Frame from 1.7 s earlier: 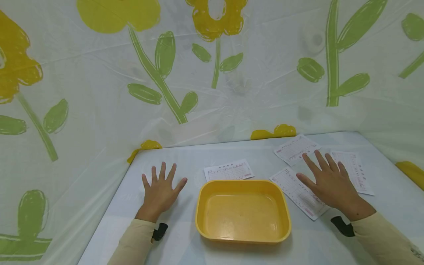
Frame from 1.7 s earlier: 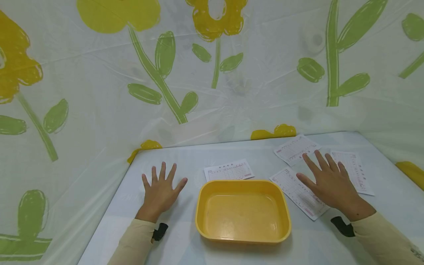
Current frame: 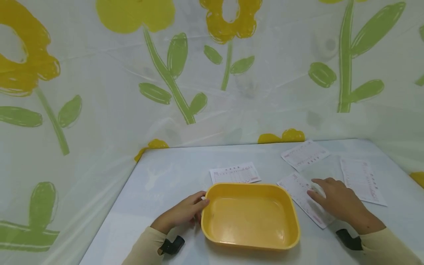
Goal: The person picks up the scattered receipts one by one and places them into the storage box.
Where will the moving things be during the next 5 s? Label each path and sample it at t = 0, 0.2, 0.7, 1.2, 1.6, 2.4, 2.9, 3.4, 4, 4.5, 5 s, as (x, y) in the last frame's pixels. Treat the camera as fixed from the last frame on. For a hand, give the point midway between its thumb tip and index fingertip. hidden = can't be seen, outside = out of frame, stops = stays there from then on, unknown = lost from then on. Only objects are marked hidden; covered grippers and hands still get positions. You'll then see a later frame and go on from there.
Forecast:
right hand: (309, 188) (308, 192) (306, 197) (306, 196) (306, 195) (304, 196) (304, 195) (302, 195) (304, 196) (304, 193) (310, 188)

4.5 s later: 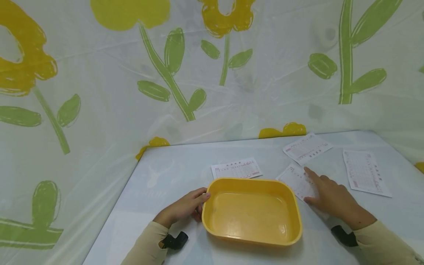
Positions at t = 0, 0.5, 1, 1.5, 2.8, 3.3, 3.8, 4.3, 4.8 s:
white paper receipt with red print: (303, 188) (305, 187) (306, 188) (306, 188) (306, 182) (304, 172) (300, 170) (288, 179) (276, 190)
right hand: (306, 187) (312, 182) (313, 183) (315, 182) (316, 172) (320, 163) (318, 163) (306, 171) (292, 180)

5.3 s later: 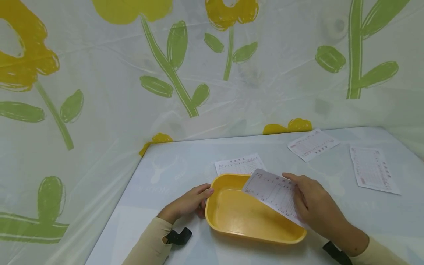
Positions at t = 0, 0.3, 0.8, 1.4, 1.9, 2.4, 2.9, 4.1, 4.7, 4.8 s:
white paper receipt with red print: (276, 195) (273, 198) (265, 201) (260, 206) (259, 210) stops
right hand: (290, 184) (285, 187) (274, 190) (262, 192) (259, 199) (258, 201) (258, 204) (258, 205) (283, 166) (289, 162)

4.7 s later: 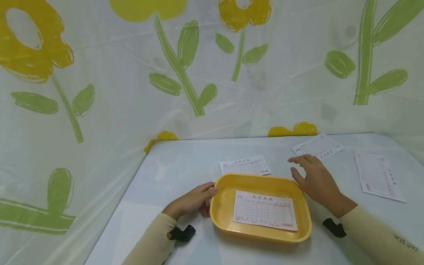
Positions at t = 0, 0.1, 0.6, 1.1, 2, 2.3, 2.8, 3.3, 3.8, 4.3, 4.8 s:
right hand: (290, 168) (295, 165) (305, 161) (308, 161) (311, 162) (312, 163) (313, 164) (317, 166) (317, 163) (325, 158) (330, 154)

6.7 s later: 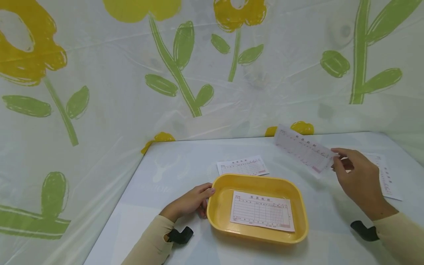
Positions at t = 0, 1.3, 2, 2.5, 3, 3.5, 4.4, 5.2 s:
white paper receipt with red print: (304, 150) (277, 164) (264, 173) (259, 183) (257, 195) (256, 198) (257, 200) (258, 211)
right hand: (334, 154) (314, 168) (298, 176) (291, 182) (285, 188) (281, 191) (279, 194) (276, 198)

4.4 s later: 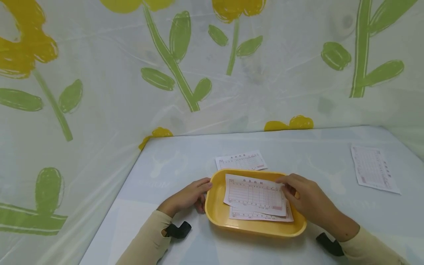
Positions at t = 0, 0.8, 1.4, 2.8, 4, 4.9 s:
white paper receipt with red print: (256, 195) (256, 206) (259, 209) (257, 213) stops
right hand: (278, 189) (274, 194) (276, 196) (274, 200) (277, 167) (263, 158)

